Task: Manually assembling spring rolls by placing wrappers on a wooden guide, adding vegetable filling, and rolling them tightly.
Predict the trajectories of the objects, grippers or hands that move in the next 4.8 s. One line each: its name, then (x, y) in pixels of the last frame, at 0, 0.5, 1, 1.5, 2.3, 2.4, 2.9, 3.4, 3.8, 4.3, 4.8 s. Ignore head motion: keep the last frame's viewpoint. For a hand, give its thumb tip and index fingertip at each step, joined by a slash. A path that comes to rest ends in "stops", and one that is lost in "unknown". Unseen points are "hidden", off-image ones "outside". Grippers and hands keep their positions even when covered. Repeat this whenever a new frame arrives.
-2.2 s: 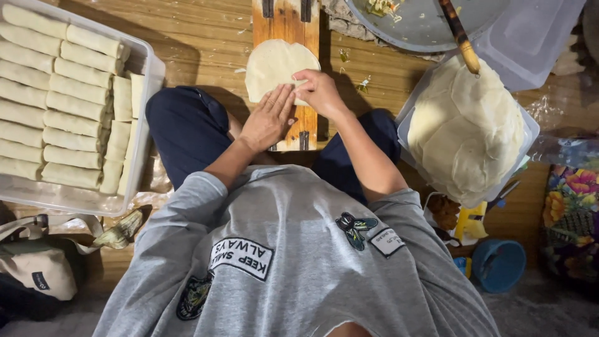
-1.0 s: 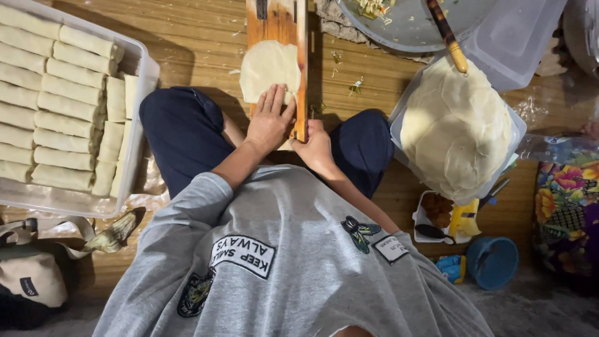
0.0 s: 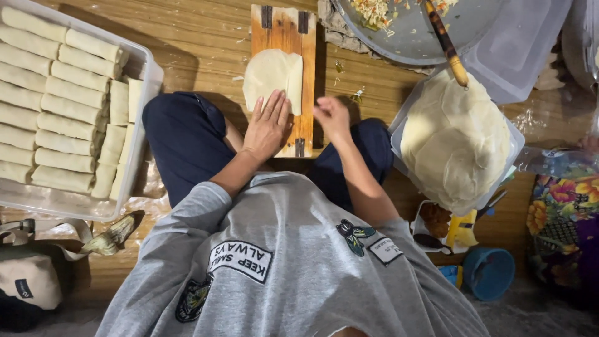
pale spring roll wrapper: (273, 81) (273, 82) (275, 79) (283, 77) (280, 81) (279, 80) (282, 82) (284, 83) (284, 81) (285, 77) (286, 72)
left hand: (291, 123)/(287, 99) (277, 119)/(279, 88) (260, 106)/(256, 109) (278, 110)/(274, 105) (277, 113)/(274, 104) (281, 115)/(276, 96) (287, 115)/(275, 96) (279, 120)/(278, 102) (275, 105)/(279, 99) (278, 97)/(284, 85) (272, 71)/(276, 61)
right hand: (310, 113)/(318, 102) (301, 64)/(303, 58) (262, 108)/(263, 108) (269, 83)/(276, 74) (277, 71)/(283, 49) (275, 70)/(283, 49) (283, 46)/(286, 43) (289, 122)/(292, 106) (297, 106)/(296, 104) (296, 99)/(291, 89) (298, 76)/(294, 74)

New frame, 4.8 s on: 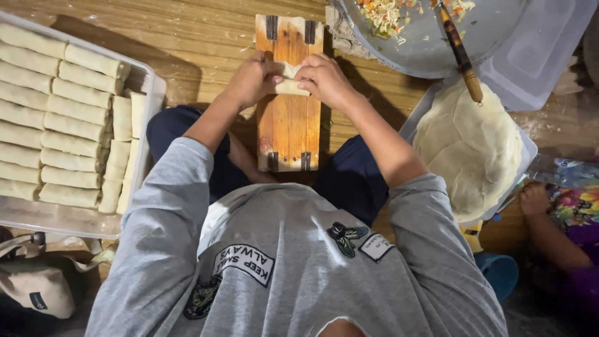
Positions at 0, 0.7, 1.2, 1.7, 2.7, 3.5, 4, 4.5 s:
pale spring roll wrapper: (289, 81) (295, 60) (294, 49) (284, 106) (212, 135) (78, 216) hidden hidden
left hand: (275, 81)/(280, 71) (282, 54)/(282, 43) (284, 62)/(286, 47) (271, 98)/(273, 74) (222, 127)/(216, 119) (101, 209)/(97, 198) (115, 211)/(109, 211) unknown
right hand: (302, 85)/(298, 83) (306, 52)/(298, 54) (298, 64)/(299, 50) (287, 107)/(295, 83) (229, 133)/(225, 121) (211, 156)/(205, 145) (241, 153)/(235, 146) (455, 140)/(452, 138)

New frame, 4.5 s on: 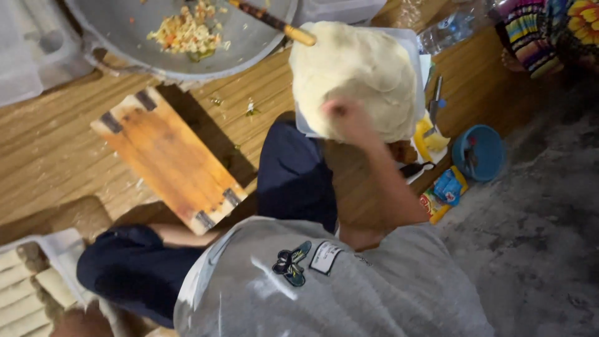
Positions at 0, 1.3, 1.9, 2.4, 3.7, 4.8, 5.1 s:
pale spring roll wrapper: hidden (337, 107) (264, 180) (188, 172) (147, 141) (176, 168) (174, 167)
right hand: (325, 114)/(323, 112) (323, 86)/(318, 82) (278, 140)/(266, 118) (210, 161)/(211, 151) (189, 139)/(177, 137) (220, 43)/(216, 35) (207, 44)/(204, 44)

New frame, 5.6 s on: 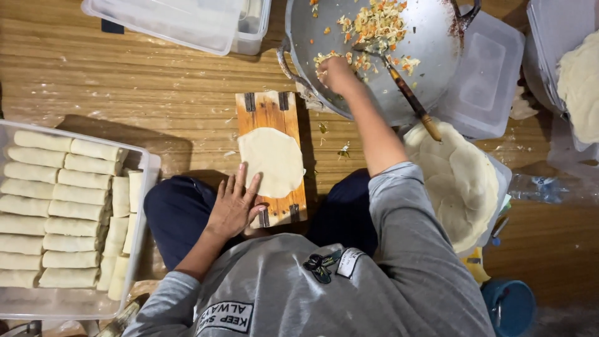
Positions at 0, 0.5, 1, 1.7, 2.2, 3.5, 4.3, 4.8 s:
pale spring roll wrapper: (271, 162) (270, 163) (260, 159) (262, 157) (264, 159) (267, 155) stops
pinch of vegetable filling: (325, 71) (339, 61) (271, 162) (266, 178) (270, 178) (269, 172) (262, 174) (266, 172)
pinch of vegetable filling: hidden hidden hidden hidden hidden (320, 77) (267, 171) (269, 171)
left hand: (266, 205)/(257, 173) (263, 206)/(253, 174) (249, 193)/(239, 176) (261, 182)/(257, 178) (265, 186)/(268, 168) (260, 183)/(249, 165) (248, 186)/(245, 183) (271, 187)/(272, 183)
right hand: (328, 81)/(318, 71) (343, 63)/(340, 48) (274, 169)/(267, 156) (273, 177)/(268, 175) (272, 186)/(269, 173) (318, 77)/(314, 70) (269, 169)/(264, 169) (280, 181)/(275, 167)

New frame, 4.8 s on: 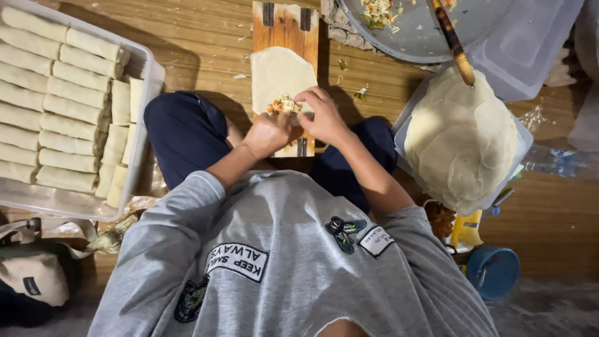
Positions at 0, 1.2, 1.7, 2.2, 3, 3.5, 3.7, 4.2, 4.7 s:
left hand: (287, 124)/(289, 120) (282, 97)/(281, 92) (302, 131)/(299, 100) (304, 131)/(300, 101) (296, 129)/(300, 101) (294, 126)/(298, 96) (296, 122)/(297, 97) (297, 124)/(294, 97) (273, 105)/(246, 86)
right hand: (297, 119)/(295, 102) (300, 97)/(300, 90) (299, 88)/(292, 84) (308, 84)/(302, 80) (298, 137)/(311, 123) (301, 139)/(313, 126) (306, 134)/(314, 118) (303, 65)/(307, 65) (277, 97)/(279, 96)

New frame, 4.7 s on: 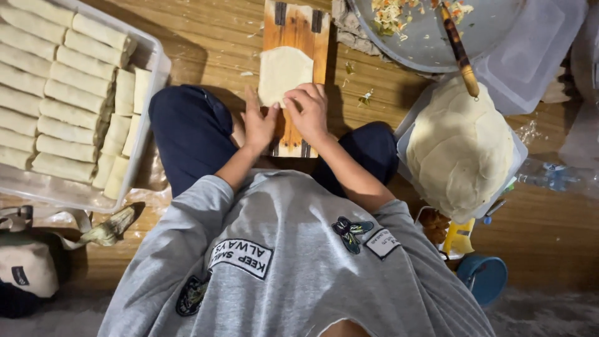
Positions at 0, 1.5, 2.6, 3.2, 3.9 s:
left hand: (278, 107)/(253, 87) (285, 111)/(281, 105) (292, 120)/(288, 103) (288, 103)/(287, 99) (282, 99)/(285, 81)
right hand: (285, 100)/(286, 99) (288, 78)/(292, 57) (299, 125)/(303, 107) (306, 105)/(302, 101) (307, 99)/(302, 87)

